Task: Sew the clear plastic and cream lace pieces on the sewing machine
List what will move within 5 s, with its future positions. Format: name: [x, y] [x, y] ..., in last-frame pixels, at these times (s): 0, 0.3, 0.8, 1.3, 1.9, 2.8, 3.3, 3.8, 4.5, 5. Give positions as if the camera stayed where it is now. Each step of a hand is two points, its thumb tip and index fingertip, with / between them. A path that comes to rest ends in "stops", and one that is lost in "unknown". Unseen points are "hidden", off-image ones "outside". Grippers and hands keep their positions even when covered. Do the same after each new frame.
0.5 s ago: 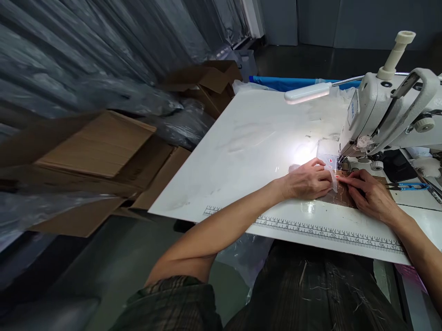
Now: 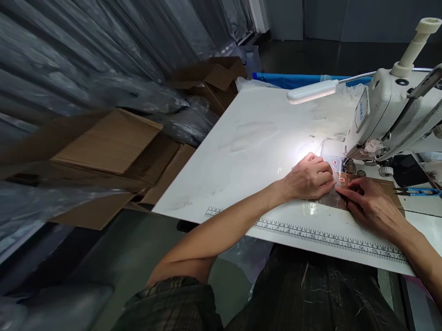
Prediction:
sheer cream lace piece: [332, 184] [332, 182] [334, 182] [335, 175] [335, 175] [335, 171] stops
left hand: [334, 181]/[326, 182] [333, 180]/[331, 178] [336, 179]/[335, 174] [335, 177]/[336, 171] [337, 176]/[334, 171] [335, 189]/[331, 189] [334, 189]/[332, 189] [335, 189]/[334, 188] [337, 186]/[338, 186] [334, 188]/[334, 189]
right hand: [348, 198]/[336, 190] [348, 197]/[337, 189] [348, 194]/[338, 186] [349, 192]/[337, 181] [350, 191]/[340, 181] [350, 190]/[339, 180] [352, 190]/[337, 180] [349, 192]/[338, 183] [352, 186]/[340, 180] [349, 189]/[339, 181]

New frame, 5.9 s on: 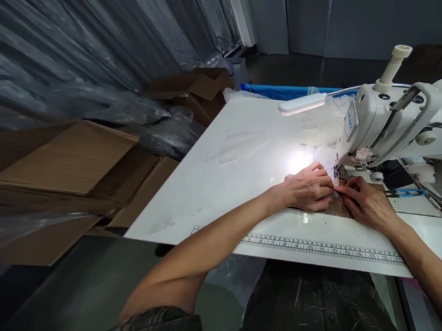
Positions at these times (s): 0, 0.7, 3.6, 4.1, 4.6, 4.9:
sheer cream lace piece: hidden hidden hidden [232, 131] [314, 281] [324, 235]
left hand: [331, 197]/[325, 197] [328, 196]/[327, 190] [249, 132]/[251, 132] [234, 110]/[237, 118] [350, 253]/[331, 230] [320, 199]/[313, 189]

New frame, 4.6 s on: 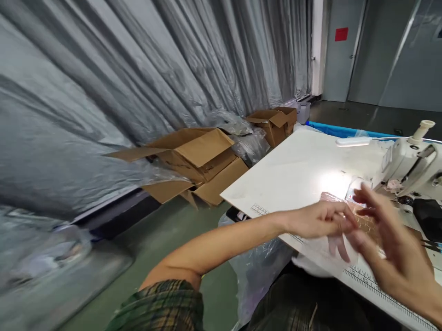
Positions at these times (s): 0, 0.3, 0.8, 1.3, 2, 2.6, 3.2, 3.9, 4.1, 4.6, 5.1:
sheer cream lace piece: [335, 248] [346, 237] [342, 212] [346, 214] [344, 219] [341, 222] [359, 223] [359, 218] [357, 216] [355, 220] [357, 221]
sheer cream lace piece: hidden hidden hidden hidden [316, 192] [329, 185] stops
left hand: [363, 226]/[353, 229] [350, 207]/[345, 201] [333, 190]/[334, 183] [335, 187]/[331, 190] [327, 216]/[323, 201] [289, 155]/[288, 156] [374, 278]/[385, 264] [357, 210]/[350, 208] [356, 201]/[352, 197] [355, 208]/[355, 206] [357, 212]/[358, 211]

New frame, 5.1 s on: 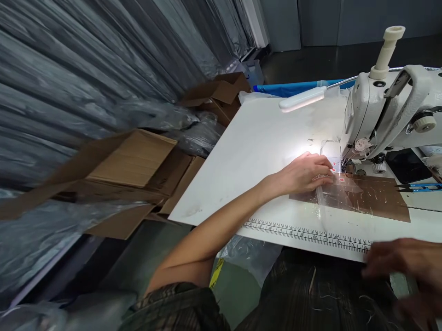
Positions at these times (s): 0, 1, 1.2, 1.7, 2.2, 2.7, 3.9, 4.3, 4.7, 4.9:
sheer cream lace piece: [333, 191] [323, 186] [319, 181] [330, 180] [331, 179] [331, 183] [332, 180] stops
left hand: [331, 183]/[332, 180] [333, 168]/[332, 165] [336, 160]/[335, 153] [330, 192]/[324, 197] [331, 190]/[329, 193] [334, 185]/[334, 185] [333, 189]/[335, 191] [332, 190]/[335, 191] [337, 198]/[332, 180] [336, 191]/[331, 179]

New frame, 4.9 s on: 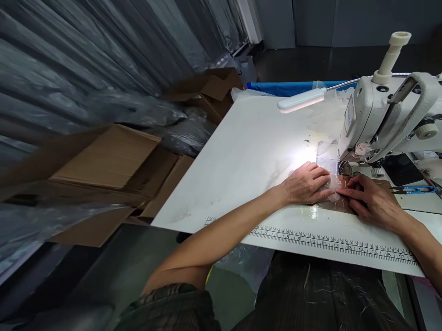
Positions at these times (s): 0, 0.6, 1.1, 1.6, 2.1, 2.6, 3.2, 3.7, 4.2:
sheer cream lace piece: [330, 181] [331, 181] [330, 177] [330, 175] [330, 174] [330, 175] [330, 172] [328, 170] [328, 166]
left hand: [333, 194]/[329, 181] [334, 194]/[331, 178] [332, 186]/[333, 173] [333, 185]/[334, 170] [333, 186]/[335, 170] [331, 184]/[331, 175] [332, 189]/[328, 193] [329, 193]/[328, 194] [326, 193]/[328, 189]
right hand: [349, 197]/[335, 193] [348, 197]/[335, 192] [347, 195]/[333, 187] [347, 193]/[335, 185] [347, 193]/[336, 187] [347, 192]/[336, 186] [349, 192]/[335, 186] [347, 194]/[335, 185] [345, 189]/[334, 179]

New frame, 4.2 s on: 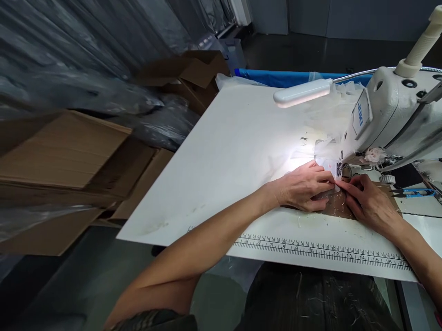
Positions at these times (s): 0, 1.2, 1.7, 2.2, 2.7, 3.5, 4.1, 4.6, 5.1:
sheer cream lace piece: [328, 167] [326, 159] [325, 152] [322, 138] hidden hidden hidden hidden hidden
sheer cream lace piece: [280, 165] [280, 165] [280, 165] [280, 165] [280, 163] [324, 196] [319, 196] [318, 185] [326, 198]
left hand: [326, 198]/[328, 192] [332, 195]/[332, 174] [330, 169]/[328, 163] [322, 145]/[331, 148] [275, 162]/[272, 162] [334, 186]/[345, 175] [321, 179]/[316, 180] [328, 151]/[328, 154] [332, 193]/[336, 187]
right hand: [346, 193]/[334, 181] [360, 170]/[355, 185] [368, 207]/[360, 192] [367, 212]/[360, 197] [368, 215]/[361, 199] [352, 205]/[341, 186] [347, 203]/[343, 208] [345, 187]/[342, 189] [343, 192]/[344, 190]

